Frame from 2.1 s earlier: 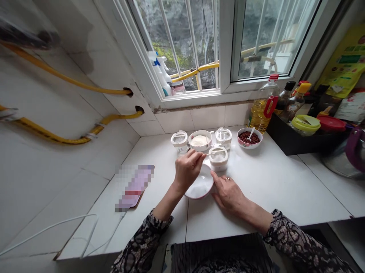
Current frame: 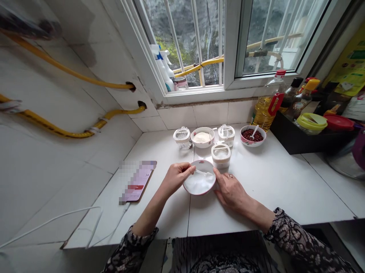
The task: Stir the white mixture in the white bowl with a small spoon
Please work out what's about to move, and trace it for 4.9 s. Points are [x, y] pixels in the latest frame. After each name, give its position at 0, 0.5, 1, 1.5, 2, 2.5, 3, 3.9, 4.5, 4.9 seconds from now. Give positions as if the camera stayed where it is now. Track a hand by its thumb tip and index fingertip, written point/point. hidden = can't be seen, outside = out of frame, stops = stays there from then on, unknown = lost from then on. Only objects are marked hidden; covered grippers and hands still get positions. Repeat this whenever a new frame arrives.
small white plastic spoon: [202, 172] [195, 160] [210, 149] [199, 170] [203, 172] [201, 173] [203, 172] [195, 162] [210, 151] [198, 168]
left hand: [196, 167]/[190, 177] [191, 155]/[188, 164] [203, 150]/[202, 157] [191, 164]/[188, 173] [196, 167]/[192, 177] [195, 167]/[191, 177] [196, 168]/[193, 176] [192, 157]/[188, 166] [201, 150]/[200, 158] [191, 164]/[186, 173]

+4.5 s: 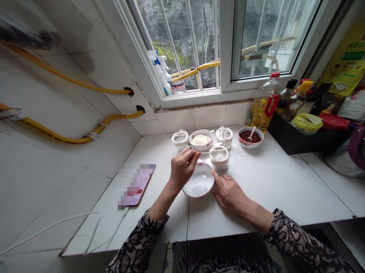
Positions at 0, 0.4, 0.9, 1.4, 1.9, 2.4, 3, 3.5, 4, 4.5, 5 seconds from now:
small white plastic spoon: [207, 153] [196, 171] [201, 175] [198, 171] [200, 151] [201, 153] [201, 174] [200, 175] [197, 172] [204, 149] [200, 156]
left hand: [198, 153]/[198, 160] [189, 166]/[184, 176] [196, 169]/[191, 179] [191, 166]/[187, 176] [192, 149]/[191, 157] [190, 154]/[190, 163] [194, 171]/[193, 179] [196, 170]/[191, 179] [191, 168]/[186, 177] [195, 148]/[196, 156] [191, 155]/[190, 163]

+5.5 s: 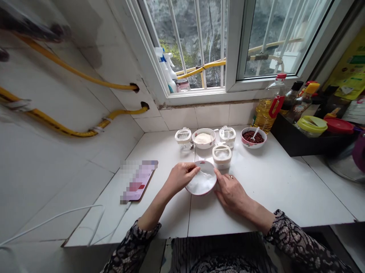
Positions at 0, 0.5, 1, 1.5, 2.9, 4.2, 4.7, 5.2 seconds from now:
small white plastic spoon: [204, 173] [203, 171] [203, 172] [204, 173] [210, 149] [201, 172] stops
left hand: [199, 168]/[192, 177] [197, 165]/[192, 174] [197, 168]/[190, 176] [199, 169]/[193, 178] [202, 149]/[200, 157] [195, 167]/[190, 177] [196, 167]/[191, 177] [195, 165]/[189, 174]

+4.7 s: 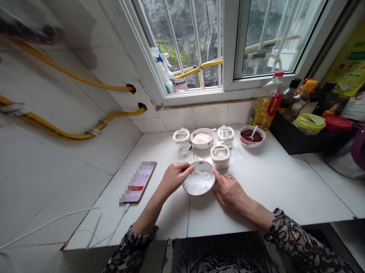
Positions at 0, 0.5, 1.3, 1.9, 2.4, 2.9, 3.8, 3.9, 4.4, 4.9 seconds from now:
small white plastic spoon: [201, 172] [199, 170] [208, 150] [202, 172] [201, 171] [202, 172] [203, 149] [209, 148] [199, 160] [202, 172]
left hand: [194, 167]/[189, 177] [193, 166]/[187, 175] [197, 151]/[196, 159] [196, 168]/[191, 178] [196, 166]/[191, 176] [197, 169]/[191, 179] [196, 146]/[195, 154] [201, 148]/[201, 156] [192, 156]/[190, 165] [197, 169]/[193, 178]

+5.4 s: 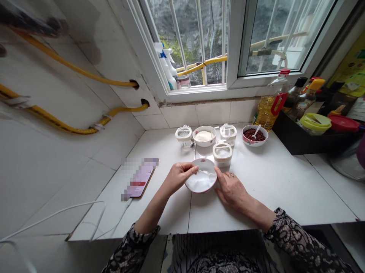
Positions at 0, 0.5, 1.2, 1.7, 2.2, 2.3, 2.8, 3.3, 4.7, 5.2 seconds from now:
small white plastic spoon: [203, 171] [201, 170] [200, 170] [203, 171] [200, 167] [199, 162] [217, 150] [200, 168] [199, 174] [201, 168]
left hand: [199, 168]/[195, 177] [197, 167]/[192, 176] [195, 166]/[189, 175] [199, 168]/[194, 177] [194, 163]/[190, 171] [195, 158]/[190, 167] [209, 150]/[208, 156] [193, 165]/[190, 173] [195, 175]/[193, 188] [193, 168]/[195, 174]

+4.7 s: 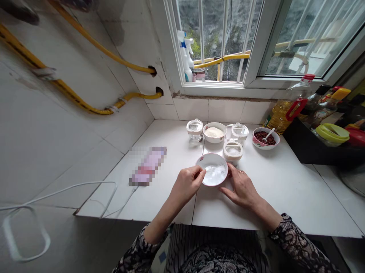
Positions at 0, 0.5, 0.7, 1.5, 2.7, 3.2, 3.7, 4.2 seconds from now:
small white plastic spoon: [208, 169] [209, 164] [210, 165] [212, 163] [210, 163] [211, 164] [208, 159] [230, 152]
left hand: [204, 170]/[201, 182] [202, 162]/[202, 168] [203, 162]/[203, 168] [204, 161]/[205, 166] [202, 159]/[201, 168] [203, 161]/[202, 168] [199, 157]/[197, 164] [223, 152]/[220, 158]

